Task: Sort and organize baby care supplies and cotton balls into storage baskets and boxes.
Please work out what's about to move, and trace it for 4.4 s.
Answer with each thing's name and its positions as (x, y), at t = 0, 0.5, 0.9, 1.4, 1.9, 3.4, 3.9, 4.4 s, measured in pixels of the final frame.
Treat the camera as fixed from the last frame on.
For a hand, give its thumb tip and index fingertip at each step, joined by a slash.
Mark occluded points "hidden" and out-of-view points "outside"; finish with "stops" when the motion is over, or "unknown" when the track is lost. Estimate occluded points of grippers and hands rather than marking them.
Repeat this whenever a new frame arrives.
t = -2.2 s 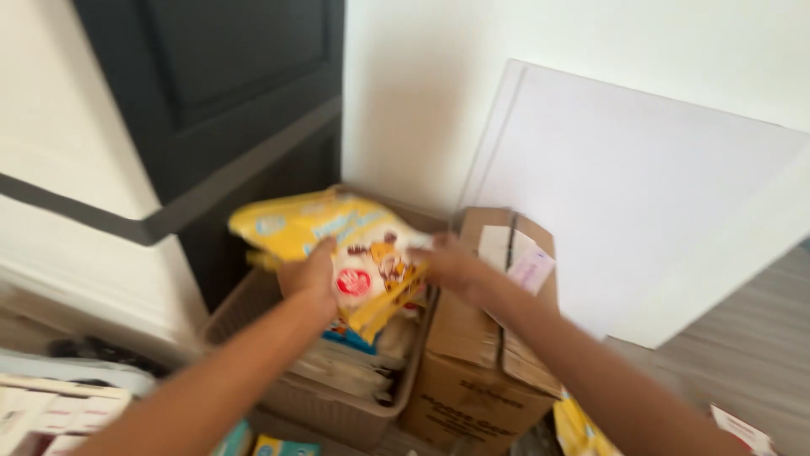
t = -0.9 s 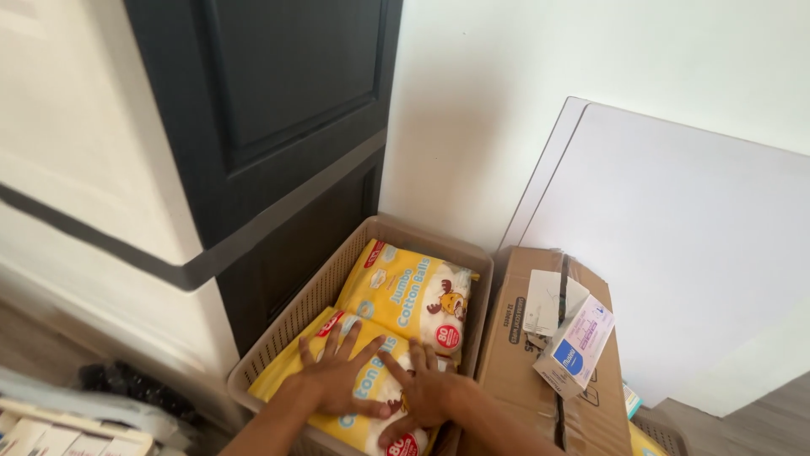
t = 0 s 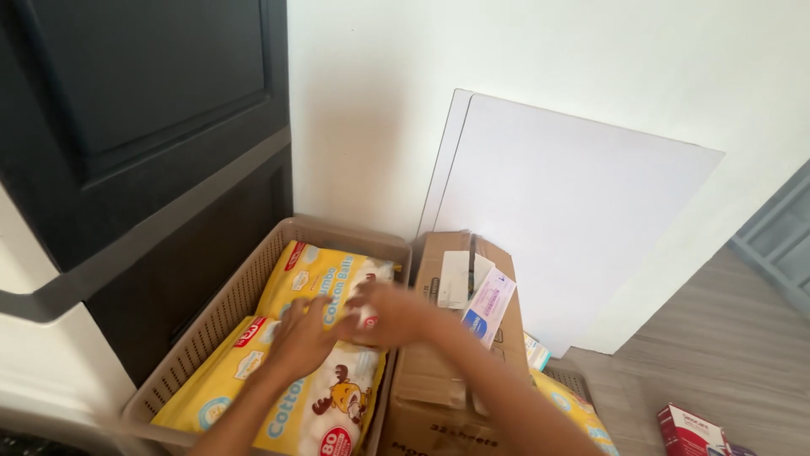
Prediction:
pink and white carton with blue logo: (487, 308) (475, 323) (422, 291) (197, 344) (205, 354) hidden hidden hidden
left hand: (348, 329)/(332, 299) (481, 320)/(454, 280) (443, 319)/(418, 251) (189, 414)/(193, 388) (174, 437)/(185, 382) (615, 332)/(605, 330) (662, 455)/(646, 454) outside
right hand: (344, 335)/(353, 307) (467, 298)/(461, 286) (412, 263)/(416, 253) (222, 411)/(211, 356) (237, 414)/(227, 364) (694, 372)/(674, 334) outside/(739, 425) outside

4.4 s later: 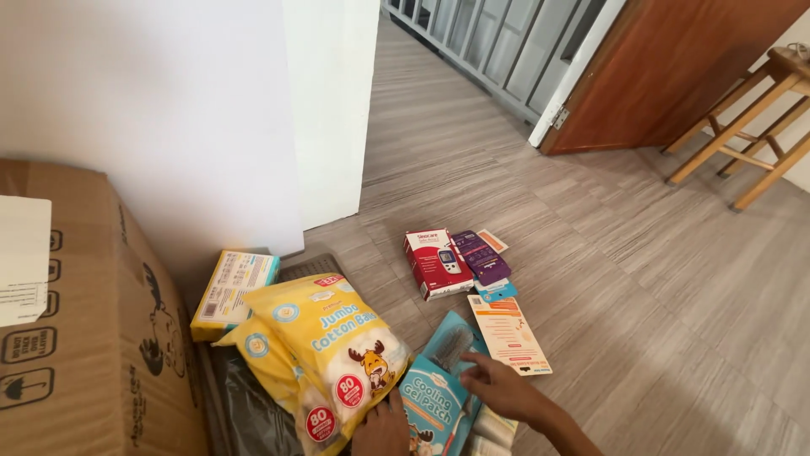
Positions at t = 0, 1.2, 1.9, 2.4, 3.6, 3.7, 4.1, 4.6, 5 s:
teal cooling gel patch box: (428, 408) outside outside outside outside stops
yellow jumbo cotton balls bag: (332, 336) (332, 336) (332, 336) (332, 336) (332, 336) (332, 336) (335, 349) (358, 315) (335, 342)
yellow jumbo cotton balls bag: (289, 380) (289, 380) (289, 380) (289, 380) (289, 380) (289, 380) (300, 400) (316, 381) (298, 368)

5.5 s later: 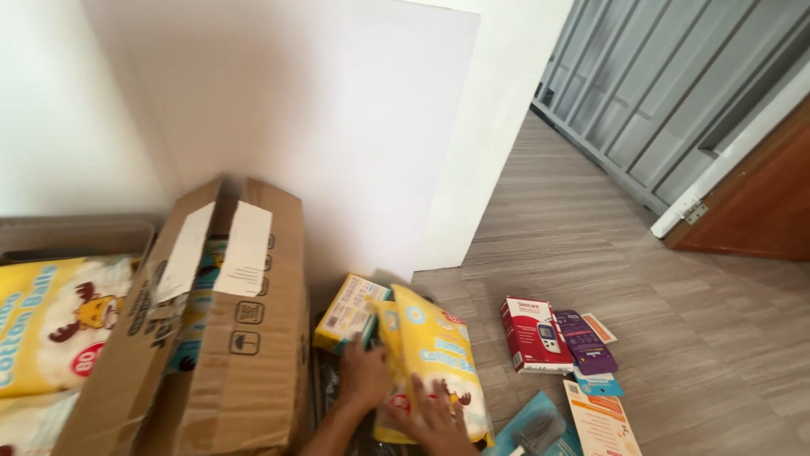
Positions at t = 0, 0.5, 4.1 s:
small yellow and teal box: (351, 313) (359, 308) (309, 377)
small white bottle pack: outside outside (477, 411)
left hand: (385, 364)/(385, 346) (370, 344)/(350, 314) (465, 409)/(434, 347)
right hand: (408, 434)/(394, 401) (433, 450)/(421, 428) unknown

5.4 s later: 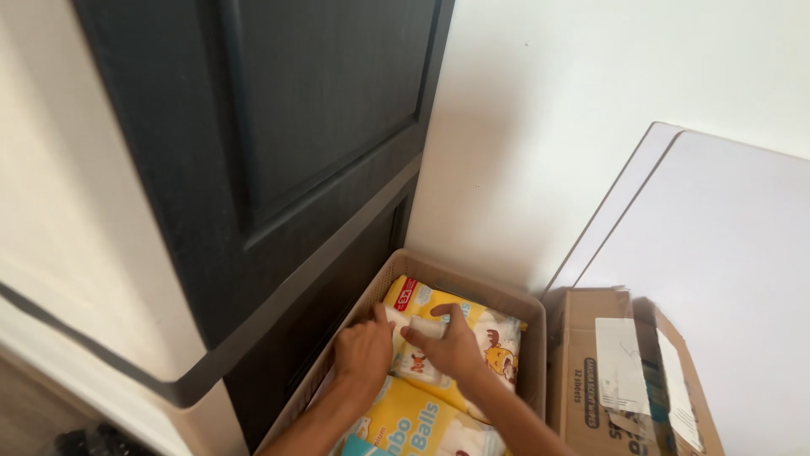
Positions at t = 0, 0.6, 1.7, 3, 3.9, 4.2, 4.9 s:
pink and white carton with blue logo: (348, 449) (348, 449) (348, 449) (348, 449) (348, 449) (348, 449) (335, 427)
teal cooling gel patch box: (358, 447) (358, 447) (358, 447) (358, 447) (358, 447) (358, 447) outside
small white bottle pack: (415, 345) (417, 291) (386, 314) (390, 305) (378, 344) stops
left hand: (388, 327)/(377, 320) (381, 342)/(375, 325) (371, 351)/(371, 338) (383, 332)/(395, 303) (451, 296)/(459, 298) (505, 311)/(499, 315) outside/(333, 409)
right hand: (405, 334)/(433, 317) (423, 284)/(450, 286) (394, 300)/(405, 285) (435, 343)/(457, 318) (579, 450)/(547, 391) outside outside

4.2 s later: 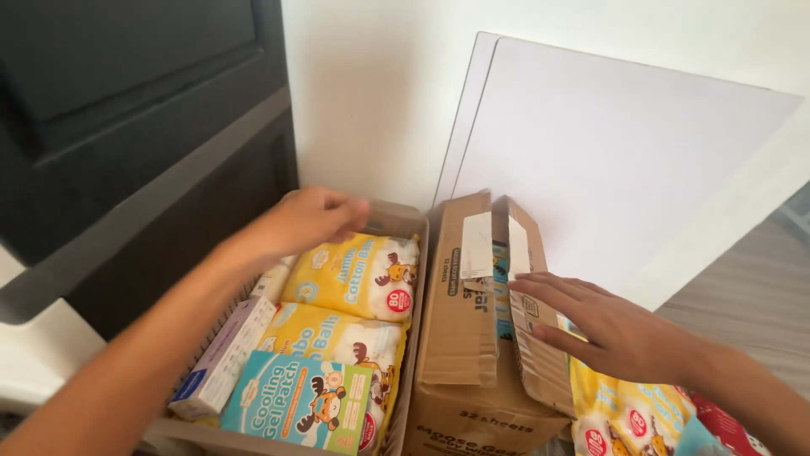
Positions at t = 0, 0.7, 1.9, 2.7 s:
pink and white carton with blue logo: (225, 357) (228, 341) (231, 322) (231, 322)
teal cooling gel patch box: (301, 402) (299, 406) (307, 399) (264, 347)
left hand: (357, 202)/(364, 213) (242, 400)/(235, 333) (278, 341)/(265, 332) (238, 345)/(219, 330)
right hand: (533, 332)/(506, 282) (245, 404)/(247, 366) (313, 320)/(313, 314) (307, 354)/(320, 313)

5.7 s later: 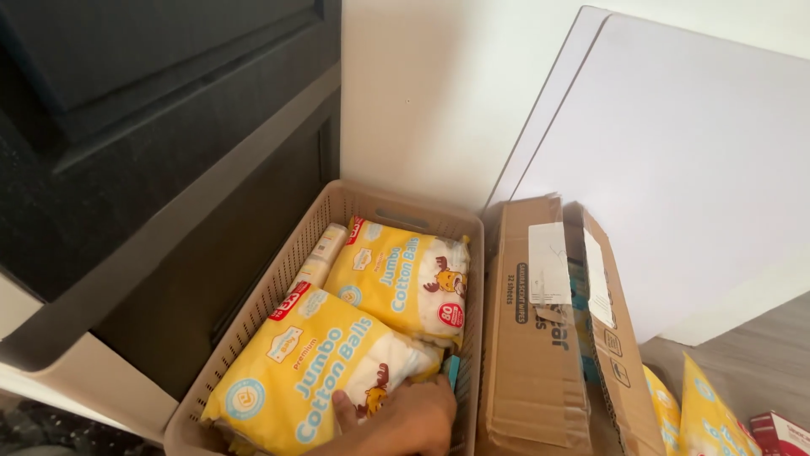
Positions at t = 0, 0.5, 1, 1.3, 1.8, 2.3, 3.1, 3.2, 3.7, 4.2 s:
yellow jumbo cotton balls bag: (316, 374) (316, 374) (316, 374) (341, 383) (345, 389) (354, 387) (348, 393) stops
pink and white carton with blue logo: (234, 393) (234, 393) (234, 393) (234, 393) (234, 393) (234, 393) (256, 348) (256, 355) (261, 349) (269, 397)
teal cooling gel patch box: (452, 375) (447, 397) (443, 398) (447, 383) hidden hidden (443, 389) (443, 389) (443, 389) hidden
left hand: (431, 439)/(431, 393) (440, 399)/(437, 389) (439, 340)/(440, 335) (361, 442)/(383, 358) (391, 440)/(394, 352) (381, 379)/(354, 326) (280, 376)/(287, 345) (279, 367)/(260, 350) (266, 393)/(277, 357) (296, 370)/(295, 352)

